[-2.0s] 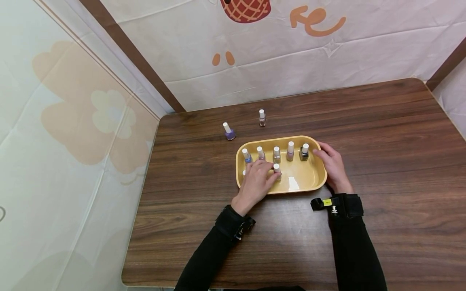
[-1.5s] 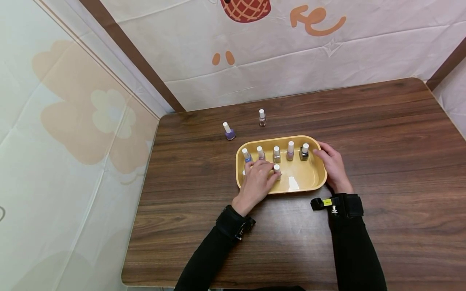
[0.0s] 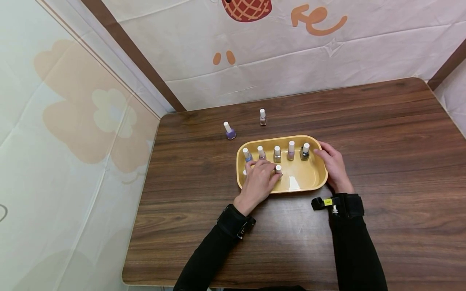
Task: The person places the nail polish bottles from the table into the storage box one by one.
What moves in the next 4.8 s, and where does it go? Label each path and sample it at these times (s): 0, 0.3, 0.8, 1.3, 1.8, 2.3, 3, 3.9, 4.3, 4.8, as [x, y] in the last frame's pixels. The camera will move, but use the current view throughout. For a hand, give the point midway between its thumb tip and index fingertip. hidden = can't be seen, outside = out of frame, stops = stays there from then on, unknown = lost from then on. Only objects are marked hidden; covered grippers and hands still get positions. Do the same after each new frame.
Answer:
left hand: [270, 173] [269, 173] [269, 172] [269, 172] [266, 168] [249, 155] [219, 139] [216, 132] [218, 130] [220, 130]

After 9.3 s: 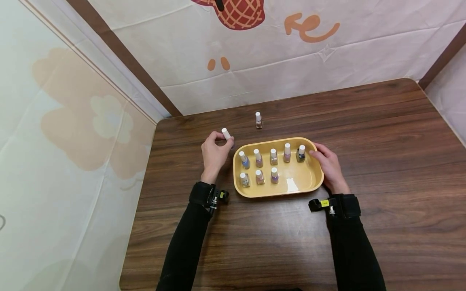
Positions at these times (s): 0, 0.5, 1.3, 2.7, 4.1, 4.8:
purple nail polish bottle: [228, 137] [227, 142] [233, 145] [255, 150] [283, 166] [287, 170]
left hand: [219, 139] [219, 142] [225, 146] [247, 151] [275, 166] [279, 171]

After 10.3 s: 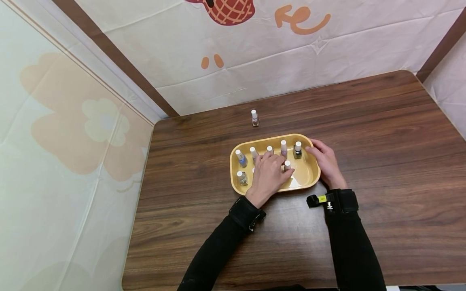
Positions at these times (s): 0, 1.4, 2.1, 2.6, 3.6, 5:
left hand: [279, 167] [263, 156] [238, 140] [232, 130] [239, 119] [247, 117]

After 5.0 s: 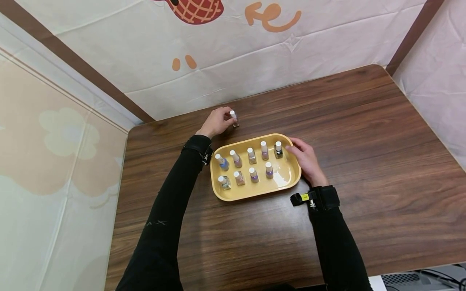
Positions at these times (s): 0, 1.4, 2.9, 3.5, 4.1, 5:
clear pinkish nail polish bottle: [234, 119] [234, 120] [225, 122] [223, 120] [223, 121] [225, 124]
left hand: [225, 119] [224, 119] [215, 120] [213, 120] [213, 121] [216, 124]

